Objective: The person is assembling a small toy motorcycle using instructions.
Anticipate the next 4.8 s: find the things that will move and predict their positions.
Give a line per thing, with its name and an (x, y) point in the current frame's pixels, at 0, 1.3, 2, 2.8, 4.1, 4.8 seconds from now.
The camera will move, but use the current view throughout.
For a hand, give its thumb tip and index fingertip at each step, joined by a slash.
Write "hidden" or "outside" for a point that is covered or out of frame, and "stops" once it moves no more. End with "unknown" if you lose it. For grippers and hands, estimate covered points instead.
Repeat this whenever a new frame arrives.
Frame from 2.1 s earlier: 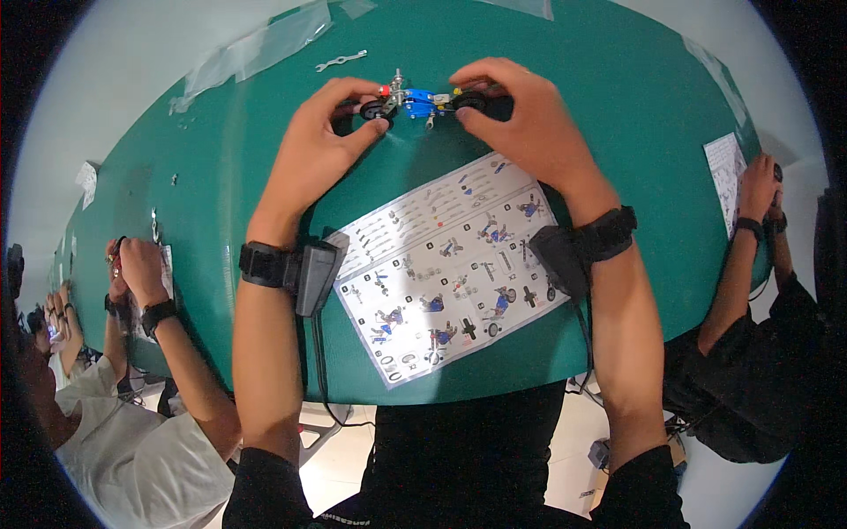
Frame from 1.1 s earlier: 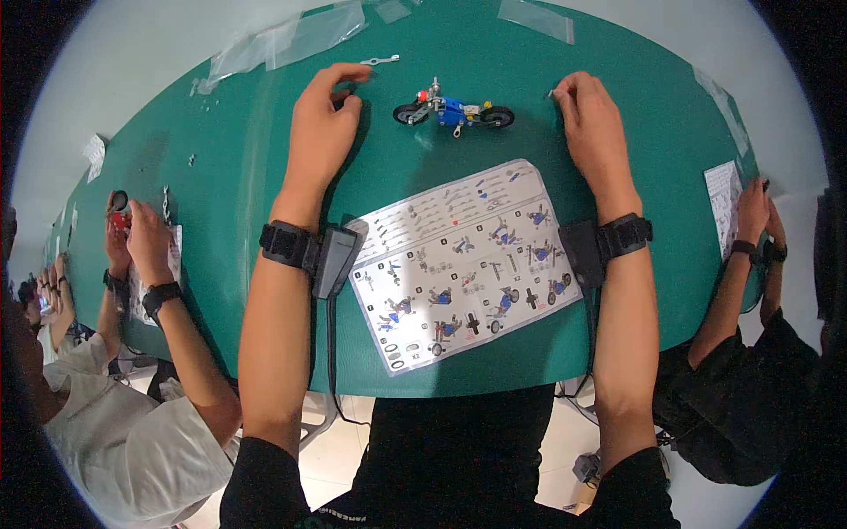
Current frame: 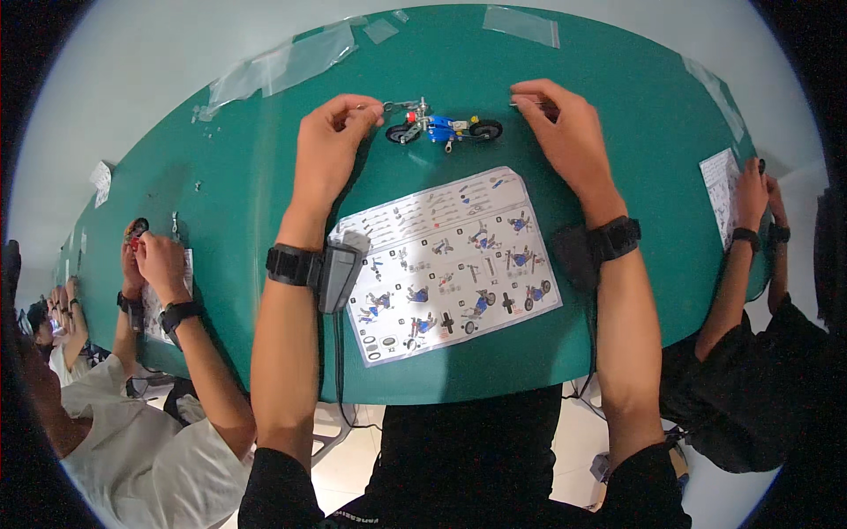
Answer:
small silver wrench: (400, 104) (512, 70) (495, 114) (454, 128) (444, 122) (458, 122)
L-shaped metal hex key: (527, 103) (492, 107) stops
left hand: (375, 106)/(376, 107) (425, 126)/(430, 124) (436, 144)/(420, 100) (432, 137)/(422, 111) (426, 132)/(423, 115) (426, 130)/(424, 112)
right hand: (522, 102)/(520, 92) (501, 88)/(491, 97) (514, 116)/(516, 113) (485, 134)/(482, 119) (475, 120)/(475, 113) (484, 117)/(485, 105)

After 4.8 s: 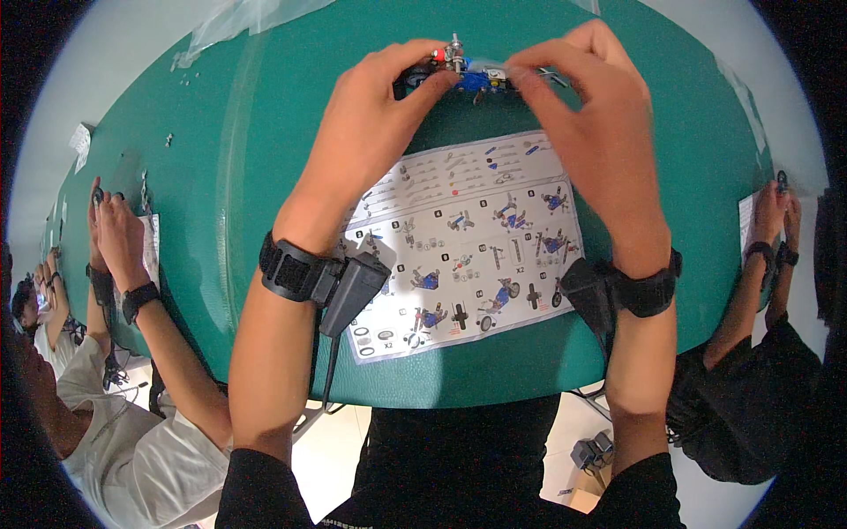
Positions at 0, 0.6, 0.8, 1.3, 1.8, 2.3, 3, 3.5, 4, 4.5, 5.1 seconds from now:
small silver wrench: (500, 66) (525, 64) (512, 74) (507, 58) (505, 54) (501, 49) (488, 56) (508, 52) (509, 55) (503, 56) (490, 60)
left hand: (444, 78)/(443, 58) (450, 87)/(448, 60) (451, 89)/(447, 59) (450, 90)/(446, 60) (450, 88)/(450, 59) (454, 83)/(454, 61) (454, 82)/(456, 62) (461, 76)/(459, 59) (454, 73)/(453, 59) (451, 63)/(450, 49) (442, 57)/(441, 45)
right hand: (524, 69)/(526, 55) (502, 69)/(507, 72) (494, 77)/(501, 73) (512, 61)/(504, 59) (509, 60)/(506, 60) (511, 53)/(513, 48) (501, 20)/(504, 58) (523, 38)/(501, 53) (529, 47)/(540, 87) (532, 66)/(553, 94) (508, 90)/(515, 104)

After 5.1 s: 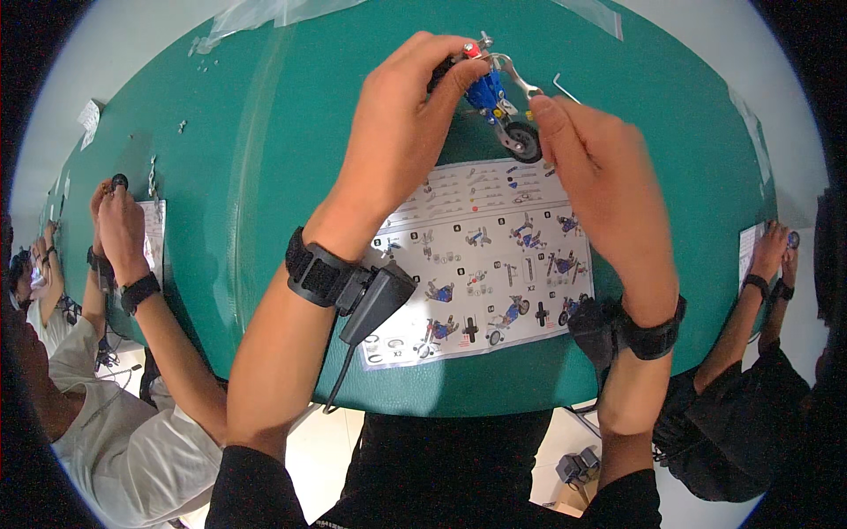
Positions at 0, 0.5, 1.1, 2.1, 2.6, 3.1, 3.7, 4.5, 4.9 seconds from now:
blue toy motorcycle: (487, 93) (504, 104) (514, 115) (505, 107) (513, 117) (501, 99) (501, 86) (507, 104) (502, 101)
small silver wrench: (520, 79) (540, 82) (550, 90) (537, 90) (546, 94) (520, 88) (524, 83) (550, 82) (535, 91)
left hand: (472, 72)/(471, 58) (487, 89)/(486, 71) (502, 100)/(500, 79) (488, 90)/(486, 75) (497, 101)/(496, 85) (491, 79)/(487, 67) (491, 76)/(485, 63) (489, 87)/(499, 65) (487, 80)/(492, 61)
right hand: (535, 112)/(539, 125) (566, 89)/(568, 85) (575, 89)/(580, 81) (557, 103)/(560, 108) (571, 90)/(576, 88) (525, 107)/(522, 139) (530, 102)/(524, 109) (562, 91)/(565, 78) (551, 109)/(556, 104)

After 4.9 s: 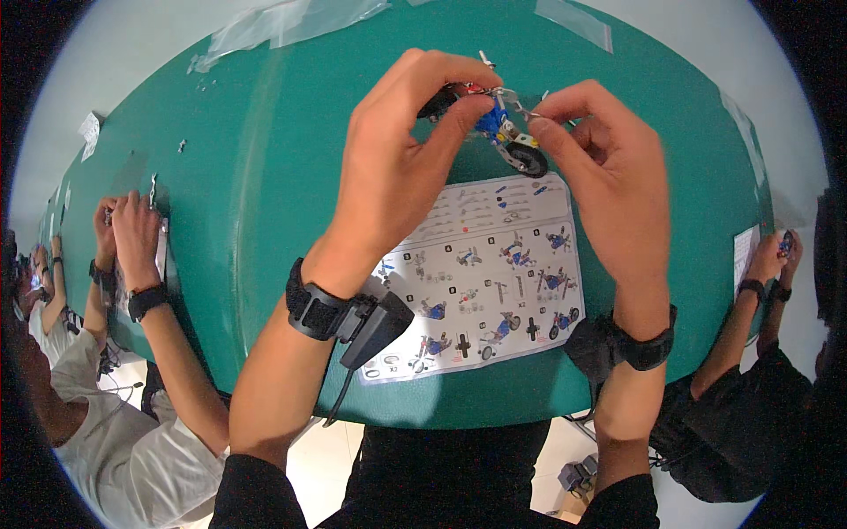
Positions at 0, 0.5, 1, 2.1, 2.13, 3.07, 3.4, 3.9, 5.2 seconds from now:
blue toy motorcycle: (492, 122) (489, 128) (488, 133) (504, 156) (503, 156) (499, 136) (494, 136) (503, 140) (491, 123)
small silver wrench: (524, 111) (535, 104) (532, 105) (530, 125) (526, 125) (525, 110) (522, 110) (532, 119) (507, 110)
left hand: (478, 102)/(482, 83) (480, 107)/(485, 88) (481, 111)/(486, 92) (499, 138)/(503, 115) (497, 138)/(502, 115) (492, 114)/(497, 94) (488, 113)/(491, 93) (494, 124)/(498, 106) (473, 92)/(480, 81)
right hand: (540, 128)/(546, 123) (560, 110)/(562, 98) (564, 110)/(562, 94) (562, 124)/(550, 108) (559, 126)/(547, 109) (560, 121)/(553, 106) (554, 124)/(544, 109) (567, 119)/(553, 106) (520, 127)/(522, 116)

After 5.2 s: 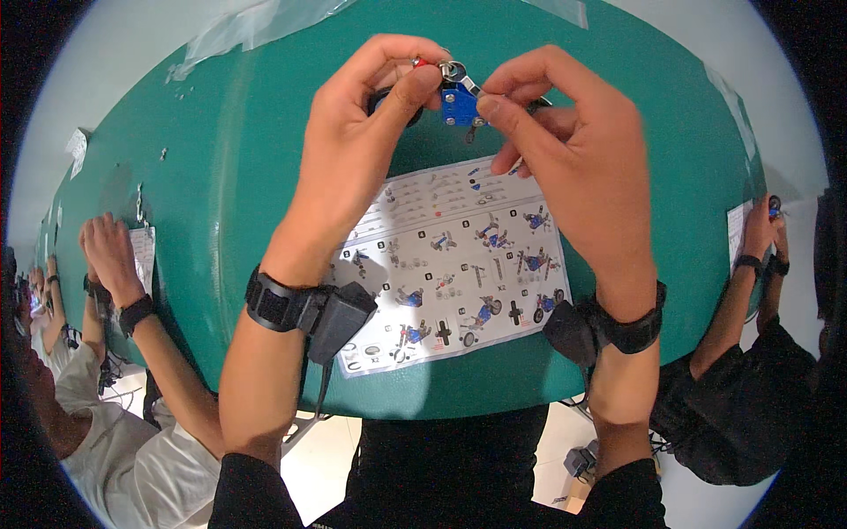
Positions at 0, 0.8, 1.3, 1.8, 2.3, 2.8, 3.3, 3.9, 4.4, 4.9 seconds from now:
blue toy motorcycle: (458, 103) (467, 83) (485, 63) (486, 56) (479, 56) (480, 56) (484, 62) (493, 61) stops
small silver wrench: (472, 89) (540, 74) (559, 126) (561, 125) (571, 114) (564, 113) (554, 119) (565, 116) stops
left hand: (436, 73)/(445, 63) (438, 63)/(448, 51) (474, 101)/(475, 72) (476, 110)/(479, 72) (465, 104)/(474, 68) (467, 107)/(472, 69) (469, 110)/(474, 75) (474, 109)/(482, 74) stops
right hand: (487, 104)/(489, 93) (490, 90)/(497, 78) (489, 87)/(502, 75) (502, 75)/(503, 77) (500, 70)/(490, 87) (494, 79)/(497, 77) (494, 86)/(504, 79) (504, 78)/(506, 74) (503, 82)/(508, 81) (508, 91)/(511, 78)

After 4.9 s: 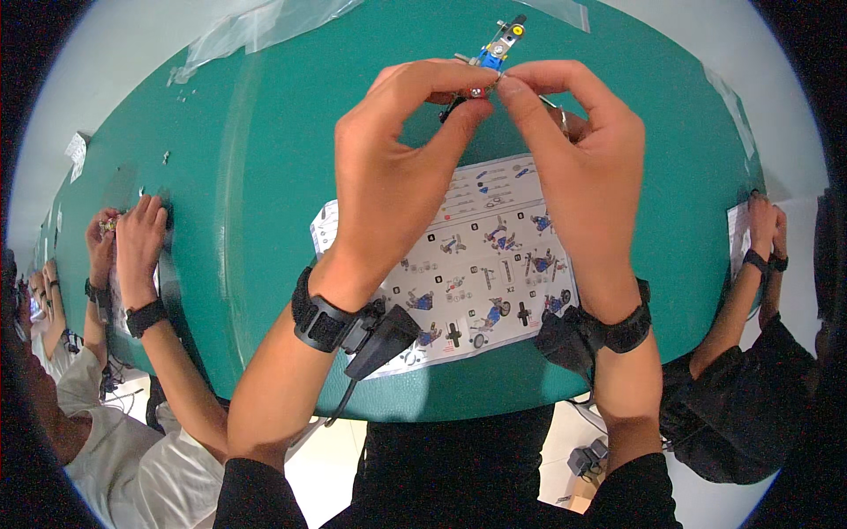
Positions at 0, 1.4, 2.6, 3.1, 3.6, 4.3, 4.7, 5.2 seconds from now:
blue toy motorcycle: (490, 63) (478, 57) (472, 63) (468, 65) (472, 58) (485, 63) (477, 69) (487, 69)
small silver wrench: (561, 119) (560, 129) (562, 108) (540, 107) (571, 116) (563, 106) (527, 117) (570, 98)
left hand: (474, 111)/(481, 76) (460, 104)/(471, 70) (460, 111)/(470, 82) (457, 111)/(462, 82) (459, 102)/(461, 71) (464, 110)/(472, 78) (465, 103)/(470, 74) (463, 112)/(473, 83)
right hand: (505, 92)/(508, 80) (508, 90)/(513, 74) (502, 75)/(493, 88) (488, 85)/(487, 86) (487, 79)/(485, 77) (500, 70)/(495, 94) (486, 84)/(503, 79) (501, 88)/(496, 114)

